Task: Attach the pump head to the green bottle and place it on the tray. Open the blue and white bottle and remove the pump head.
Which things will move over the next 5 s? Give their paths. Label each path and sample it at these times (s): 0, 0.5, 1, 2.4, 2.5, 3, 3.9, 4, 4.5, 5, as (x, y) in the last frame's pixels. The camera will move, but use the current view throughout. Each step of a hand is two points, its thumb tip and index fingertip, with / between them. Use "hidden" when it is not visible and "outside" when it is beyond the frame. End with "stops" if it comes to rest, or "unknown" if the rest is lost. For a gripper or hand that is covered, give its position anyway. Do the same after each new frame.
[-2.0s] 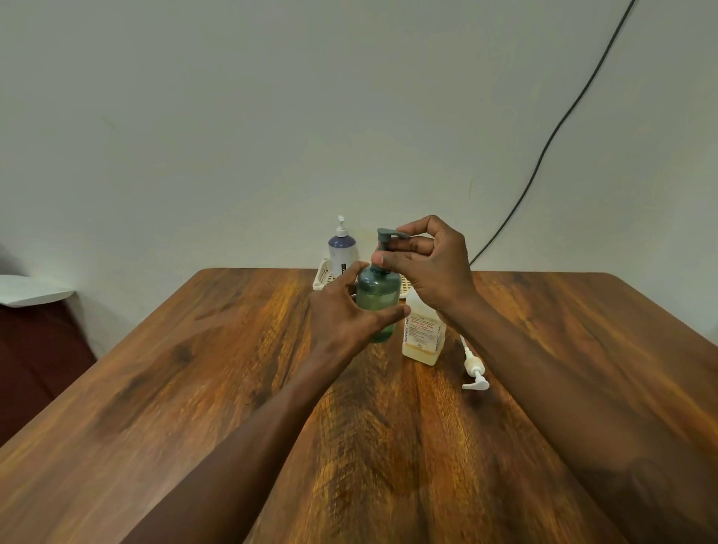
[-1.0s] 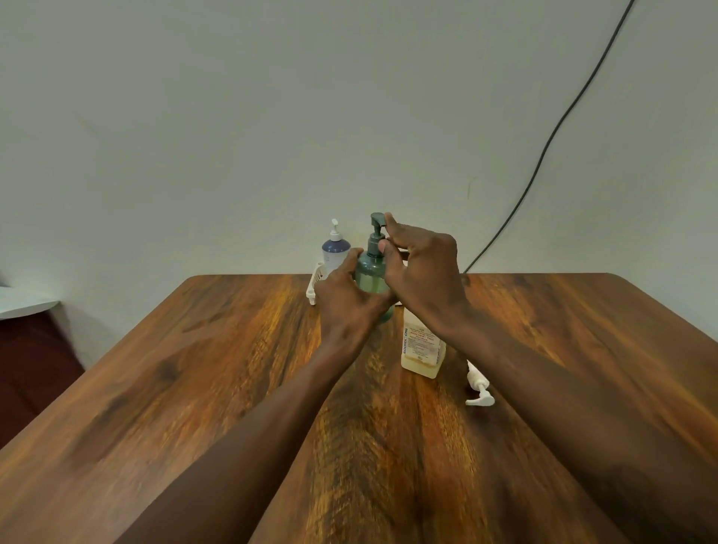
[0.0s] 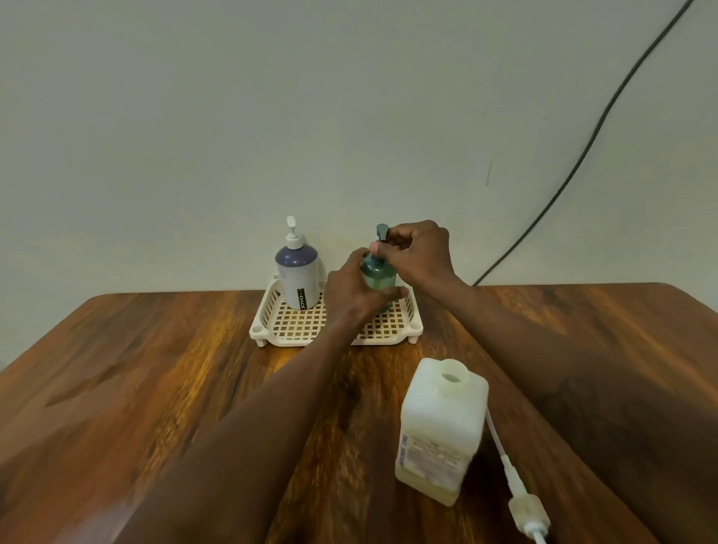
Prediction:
green pump bottle: (379, 276) (361, 275) hidden hidden hidden hidden hidden hidden hidden hidden
blue and white bottle: (298, 276) (298, 276) (298, 273) outside outside outside outside outside outside outside
small white pump head: (293, 234) (293, 234) (294, 235) (223, 362) (208, 393) (252, 450) (344, 445) outside outside outside
left hand: (409, 285)/(371, 249) (379, 278)/(339, 251) (318, 283)/(278, 254) outside/(188, 522) outside/(165, 529) outside/(217, 517) outside/(145, 469) outside/(143, 467) outside/(166, 476) outside/(193, 457)
right hand: (373, 244)/(381, 238) (372, 246)/(384, 236) (367, 240)/(386, 215) (200, 445)/(205, 305) (131, 505)/(227, 378) outside/(236, 335) (314, 505)/(299, 429) outside/(275, 521) outside (358, 537)/(323, 467)

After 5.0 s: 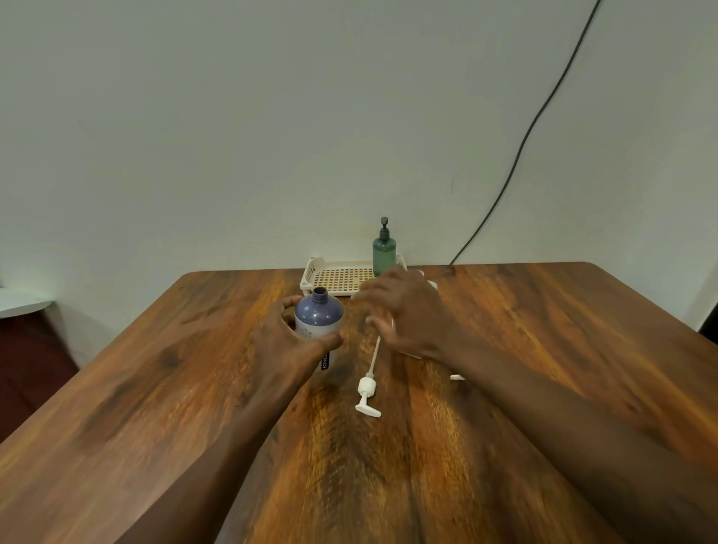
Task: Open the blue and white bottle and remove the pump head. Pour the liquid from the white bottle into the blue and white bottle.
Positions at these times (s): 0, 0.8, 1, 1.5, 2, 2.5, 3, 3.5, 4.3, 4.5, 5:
blue and white bottle: (319, 328) (361, 315) (359, 315) (353, 313) (350, 311) (350, 312) (347, 313) stops
square white bottle: (415, 310) (418, 298) (414, 279) (404, 272) (402, 265) (402, 263) (404, 259) (402, 255) (402, 249) (401, 247) (400, 239)
left hand: (341, 337)/(302, 296) (384, 325)/(358, 290) (385, 324)/(356, 288) (378, 321)/(348, 281) (375, 318)/(344, 282) (375, 320)/(344, 283) (373, 322)/(337, 282) stops
right hand: (371, 323)/(357, 296) (404, 306)/(425, 265) (406, 299)/(421, 253) (405, 290)/(406, 242) (405, 284)/(397, 238) (408, 284)/(391, 240) (407, 279)/(383, 240) (404, 277)/(379, 240) (403, 273)/(373, 241) (403, 273)/(371, 241) (399, 269)/(365, 241)

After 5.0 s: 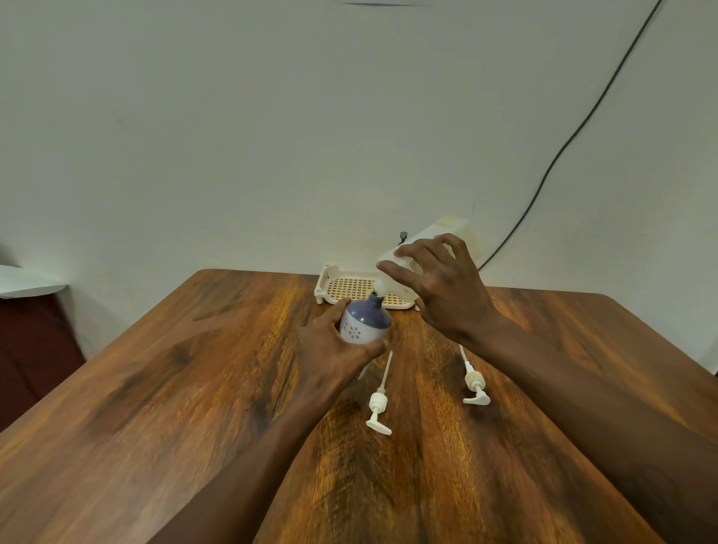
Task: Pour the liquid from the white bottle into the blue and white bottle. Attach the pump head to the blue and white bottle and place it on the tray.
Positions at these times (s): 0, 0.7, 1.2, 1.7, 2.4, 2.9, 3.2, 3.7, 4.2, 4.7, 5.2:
blue and white bottle: (363, 326) (365, 328) (366, 331) (367, 332) (367, 334) (363, 335) (355, 341) (358, 348) (319, 351) (302, 358) (323, 350)
small white pump head: (378, 404) (378, 404) (378, 404) (378, 404) (378, 404) (378, 404) (378, 404) (378, 404) (378, 404) (353, 334) (376, 240)
square white bottle: (424, 257) (424, 251) (425, 255) (425, 254) (425, 256) (418, 278) (418, 320) (425, 343) stops
left hand: (390, 338)/(354, 297) (389, 341)/(354, 299) (390, 342)/(355, 300) (391, 343)/(361, 302) (391, 345)/(361, 304) (388, 347)/(361, 307) (378, 354)/(352, 311) (378, 360)/(350, 316) (343, 359)/(308, 320) (327, 364)/(295, 326) (346, 358)/(312, 315)
right hand: (421, 287)/(391, 256) (417, 281)/(385, 260) (417, 283)/(386, 262) (418, 282)/(386, 265) (417, 283)/(383, 268) (415, 300)/(393, 265) (407, 327)/(423, 268) (425, 342)/(430, 299) (385, 376)/(357, 370) (359, 334)/(351, 314) (371, 248)/(376, 227)

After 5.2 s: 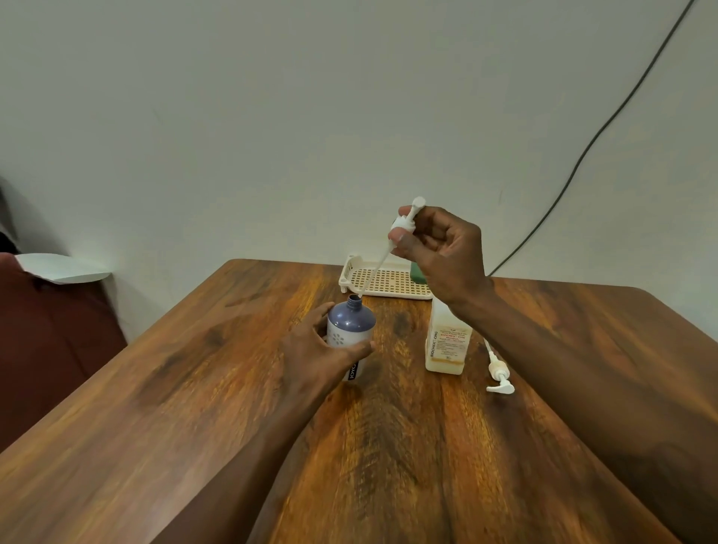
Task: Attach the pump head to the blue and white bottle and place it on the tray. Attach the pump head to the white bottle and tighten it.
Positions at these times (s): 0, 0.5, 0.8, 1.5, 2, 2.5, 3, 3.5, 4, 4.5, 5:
blue and white bottle: (350, 334) (370, 319) (378, 313) (382, 291) (380, 261) (368, 233) (366, 241) (362, 252) stops
small white pump head: (403, 227) (379, 265) (388, 256) (394, 241) (387, 218) (375, 201) (368, 218) (364, 227) stops
left hand: (372, 342)/(339, 300) (395, 325)/(364, 282) (406, 316)/(376, 275) (405, 292)/(378, 258) (402, 262)/(379, 235) (384, 236)/(366, 216) (376, 248)/(363, 231) (374, 257)/(359, 240) (379, 234)/(355, 203) (429, 253)/(408, 230) (480, 329)/(453, 286)
right hand: (398, 235)/(403, 214) (379, 270)/(375, 253) (371, 270)/(395, 262) (376, 254)/(383, 234) (374, 230)/(386, 217) (369, 206)/(371, 190) (368, 217)/(368, 211) (362, 228)/(367, 222) (380, 221)/(388, 210) (433, 243)/(439, 229) (503, 327)/(492, 326)

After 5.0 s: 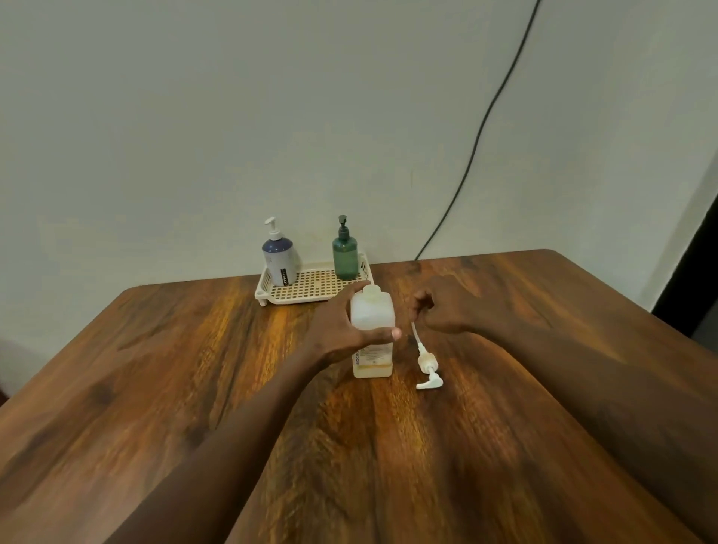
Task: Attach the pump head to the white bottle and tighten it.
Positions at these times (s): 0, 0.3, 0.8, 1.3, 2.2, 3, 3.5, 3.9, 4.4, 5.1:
square white bottle: (372, 332) (372, 333) (343, 316) (326, 343) (337, 327) (323, 341) (337, 313) (341, 301) (345, 297) (344, 295)
white pump head with cream collar: (427, 362) (427, 364) (399, 308) (375, 187) (351, 202) (375, 173) (346, 213) (339, 228) (349, 212) (340, 217)
left hand: (398, 329)/(369, 285) (392, 341)/(364, 295) (361, 325)/(328, 283) (342, 351)/(312, 299) (355, 328)/(319, 282) (340, 346)/(308, 293) (358, 307)/(320, 264) (361, 292)/(321, 248) (369, 285)/(328, 242) (364, 283)/(329, 241)
right hand: (426, 318)/(415, 319) (437, 370)/(412, 367) (403, 310)/(383, 302) (368, 187)/(369, 174) (348, 203)/(349, 193) (369, 171)/(371, 164) (339, 219)/(341, 209) (330, 244)/(336, 220) (326, 213)/(338, 211) (338, 233)/(337, 213)

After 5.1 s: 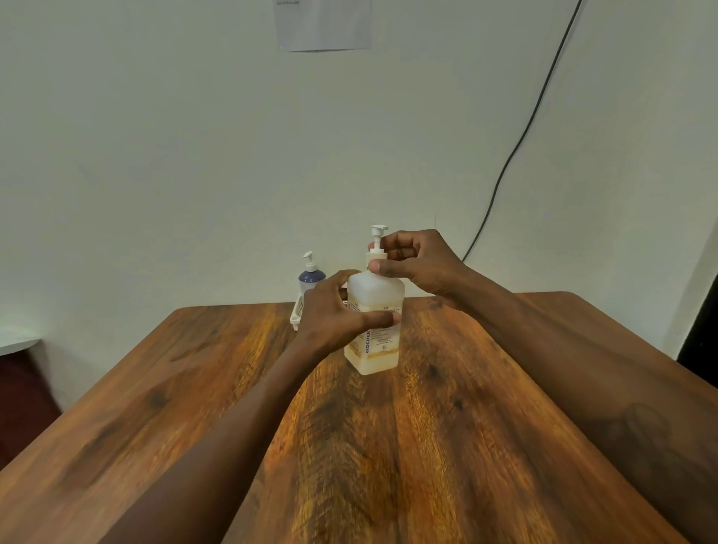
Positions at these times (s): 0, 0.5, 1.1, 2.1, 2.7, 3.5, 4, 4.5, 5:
square white bottle: (375, 320) (376, 325) (378, 316) (370, 309) (377, 312) (376, 312) (380, 307) stops
white pump head with cream collar: (376, 254) (377, 256) (377, 247) (375, 242) (381, 245) (386, 246) stops
left hand: (394, 309)/(365, 273) (390, 311)/(374, 281) (390, 302)/(370, 271) (393, 296)/(358, 258) (399, 298)/(364, 258) (400, 302)/(368, 258) (406, 293)/(370, 252) (398, 293)/(366, 258) (403, 295)/(377, 255)
right hand: (374, 266)/(373, 250) (379, 270)/(374, 254) (377, 256)/(372, 243) (379, 249)/(374, 229) (378, 257)/(389, 220) (365, 257)/(369, 234) (363, 247)/(397, 224) (379, 258)/(376, 229) (375, 224)/(379, 203)

